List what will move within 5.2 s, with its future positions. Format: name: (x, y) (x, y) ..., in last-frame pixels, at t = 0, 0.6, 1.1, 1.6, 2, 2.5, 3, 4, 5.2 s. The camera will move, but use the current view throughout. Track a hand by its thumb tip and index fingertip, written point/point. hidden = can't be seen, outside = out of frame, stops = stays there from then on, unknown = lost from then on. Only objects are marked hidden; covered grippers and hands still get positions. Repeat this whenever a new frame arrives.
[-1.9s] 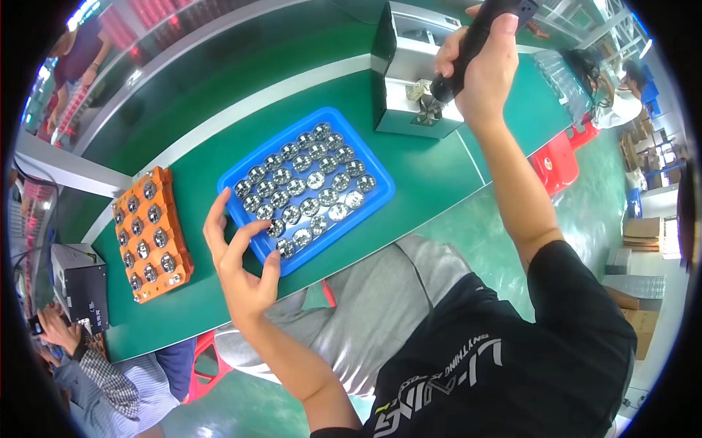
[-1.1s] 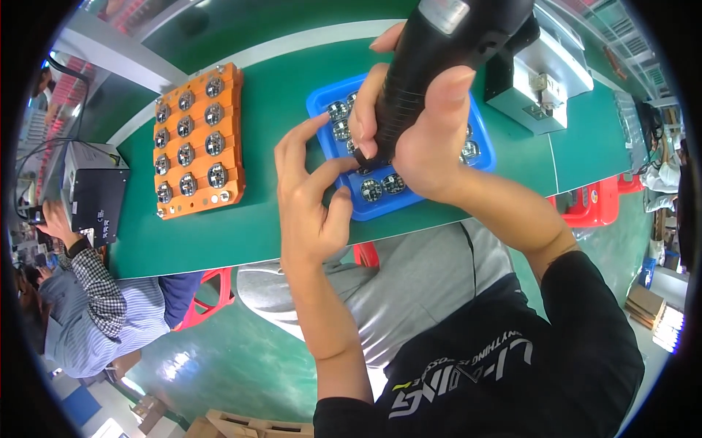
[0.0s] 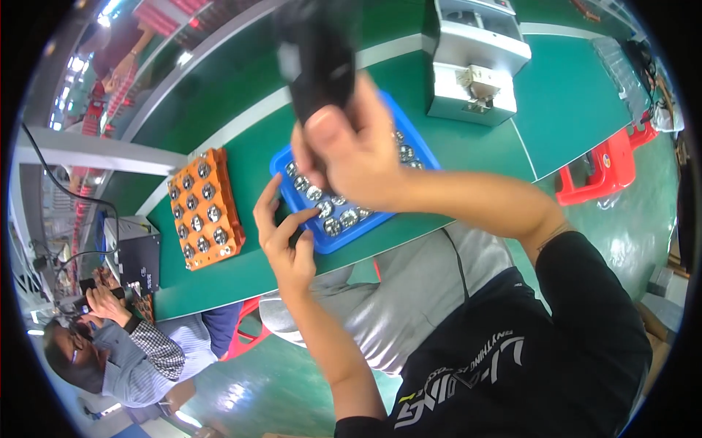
black electric screwdriver: (318, 68) (557, 38) (541, 40) (559, 41) (521, 44) (446, 42) (396, 41) (543, 33) (418, 43)
left hand: (309, 232)/(311, 211) (351, 125)/(341, 91) (366, 150)/(380, 135) (363, 161)/(379, 142) (365, 164)/(386, 138) (370, 167)/(387, 140) (385, 167)/(389, 149) (376, 162)/(385, 142) (377, 166)/(386, 149)
right hand: (310, 117)/(300, 85) (630, 90)/(592, 19) (612, 62)/(512, 8) (620, 43)/(529, 10) (568, 29)/(468, 8) (442, 66)/(409, 39) (361, 79)/(363, 48) (621, 57)/outside (418, 74)/(370, 57)

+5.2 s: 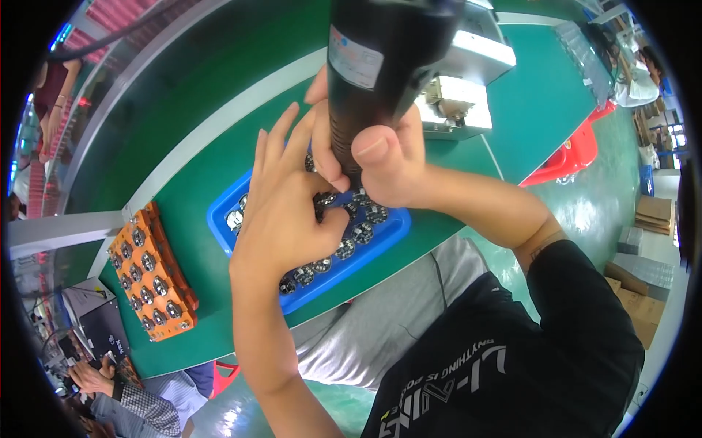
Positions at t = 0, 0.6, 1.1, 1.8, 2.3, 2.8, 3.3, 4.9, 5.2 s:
black electric screwdriver: (375, 68) (532, 44) (453, 72) (364, 94) (293, 76) (554, 42) (528, 50) (557, 32) (529, 39)
left hand: (326, 215)/(335, 190) (259, 198)/(275, 173) (294, 221)/(308, 197) (303, 233)/(312, 200) (312, 228)/(312, 206) (304, 225)/(316, 198) (291, 222)/(307, 194) (291, 214)/(303, 190) (262, 203)/(265, 193)
right hand: (381, 139)/(303, 88) (622, 95)/(574, 16) (567, 118)/(381, 22) (384, 167)/(300, 75) (264, 121)/(253, 89) (637, 92)/(602, 18) (625, 100)/(587, 37) (638, 70)/outside (618, 80)/(580, 21)

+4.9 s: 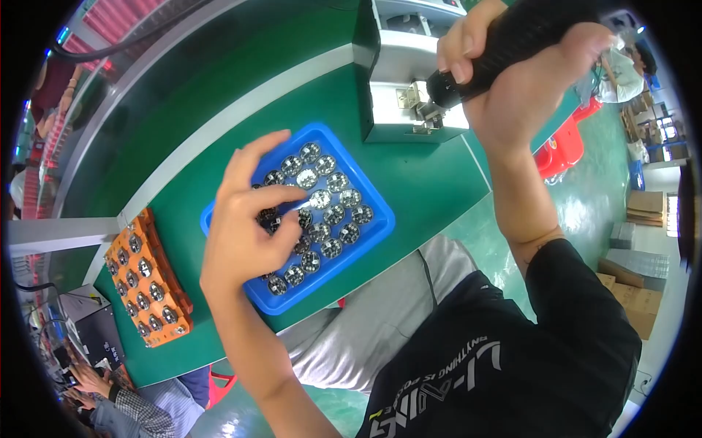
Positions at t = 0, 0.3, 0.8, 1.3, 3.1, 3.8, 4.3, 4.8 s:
black electric screwdriver: (526, 33) (500, 42) (378, 105) (302, 129) (325, 99) (283, 127) (254, 129) (533, 45)
left hand: (284, 217)/(295, 195) (256, 207)/(259, 198) (280, 251)/(293, 227) (285, 255)/(296, 225) (275, 245)/(286, 215) (282, 247)/(290, 220) (287, 249)/(289, 225) (273, 246)/(286, 217)
right hand: (609, 60)/outside (589, 72)/(546, 20) (460, 148)/(311, 66) (320, 175)/(258, 110) (336, 113)/(278, 91) (270, 190)/(258, 145) (247, 208)/(219, 153) (601, 75)/(577, 17)

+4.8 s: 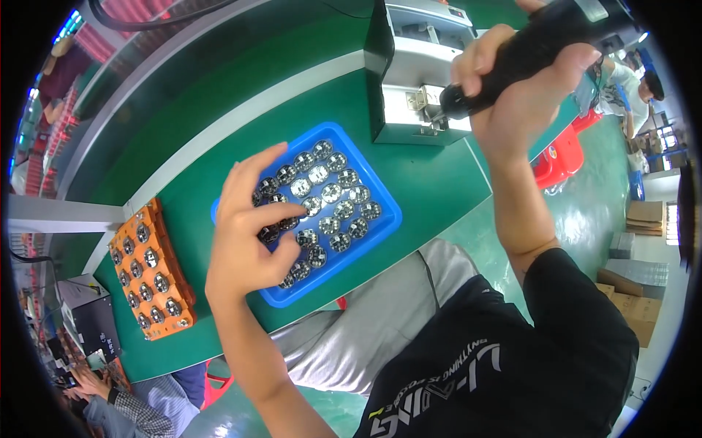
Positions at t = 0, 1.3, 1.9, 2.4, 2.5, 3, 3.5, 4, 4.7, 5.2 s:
black electric screwdriver: (529, 53) (535, 43) (497, 46) (323, 108) (296, 118) (243, 135) (293, 89) (499, 43) (296, 121) (271, 137)
left hand: (283, 237)/(296, 210) (285, 229)/(285, 220) (287, 234)/(283, 218) (284, 238)/(284, 219) (284, 238)/(285, 219) (284, 239)/(284, 218) (285, 240)/(283, 224) (287, 234)/(286, 223) (265, 231)/(284, 213) (267, 231)/(281, 218)
right hand: (592, 78)/(567, 24) (584, 45)/(551, 12) (570, 62)/(521, 28) (328, 110)/(284, 92) (293, 134)/(273, 113) (223, 182)/(213, 141) (295, 71)/(254, 78) (573, 61)/(526, 23) (282, 112)/(257, 98) (266, 172)/(244, 126)

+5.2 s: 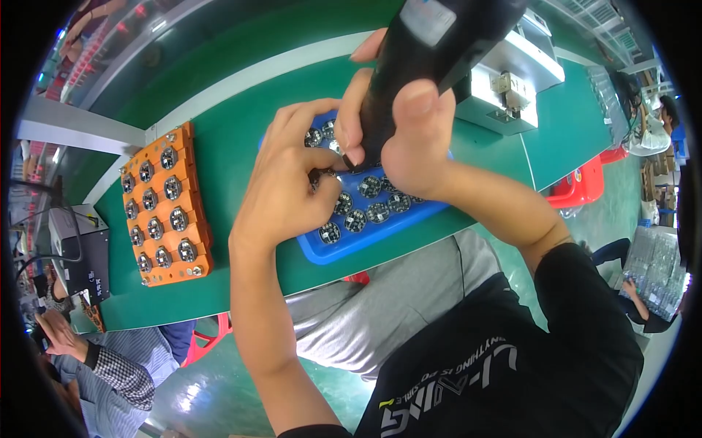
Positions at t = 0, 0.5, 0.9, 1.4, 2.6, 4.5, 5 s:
black electric screwdriver: (411, 60) (395, 57) (580, 64) (560, 60) (333, 65) (550, 66) (364, 70)
left hand: (324, 177)/(340, 166) (344, 180)/(339, 167) (349, 175)/(343, 163) (294, 175)/(293, 159) (324, 215)/(325, 191) (310, 206)/(321, 171) (308, 211)/(324, 177)
right hand: (437, 82)/(354, 48) (365, 125)/(322, 67) (635, 89)/(558, 16) (612, 48)/(572, 26) (314, 110)/(279, 69) (630, 95)/(607, 60) (337, 77)/(322, 69)

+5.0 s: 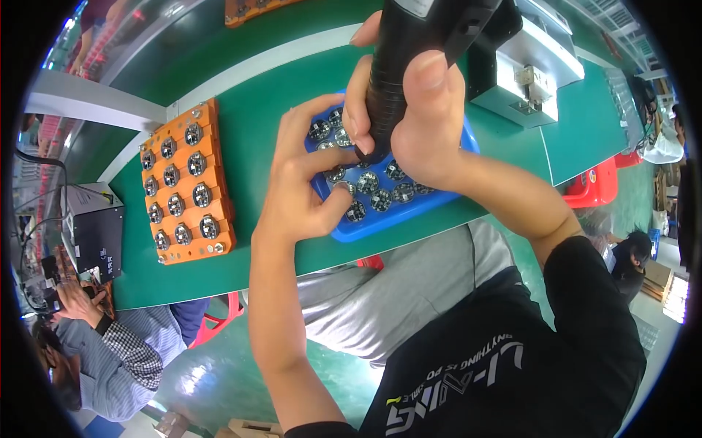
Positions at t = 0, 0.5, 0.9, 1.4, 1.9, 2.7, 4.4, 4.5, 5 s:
black electric screwdriver: (406, 53) (379, 51) (493, 36) (597, 65) (527, 59) (349, 54) (593, 62) (587, 62) (372, 54)
left hand: (334, 190)/(351, 158) (343, 195)/(348, 166) (342, 193)/(350, 163) (312, 184)/(312, 149) (311, 183)/(316, 163) (325, 189)/(323, 172) (319, 183)/(324, 175) (315, 181)/(321, 177) (308, 175)/(321, 172)
right hand: (383, 57)/(362, 50) (375, 90)/(318, 65) (575, 62)/outside (634, 66)/(602, 46) (608, 107)/(564, 27) (324, 89)/(307, 55) (639, 71)/(621, 46) (629, 63)/(615, 44) (387, 45)/(326, 47)

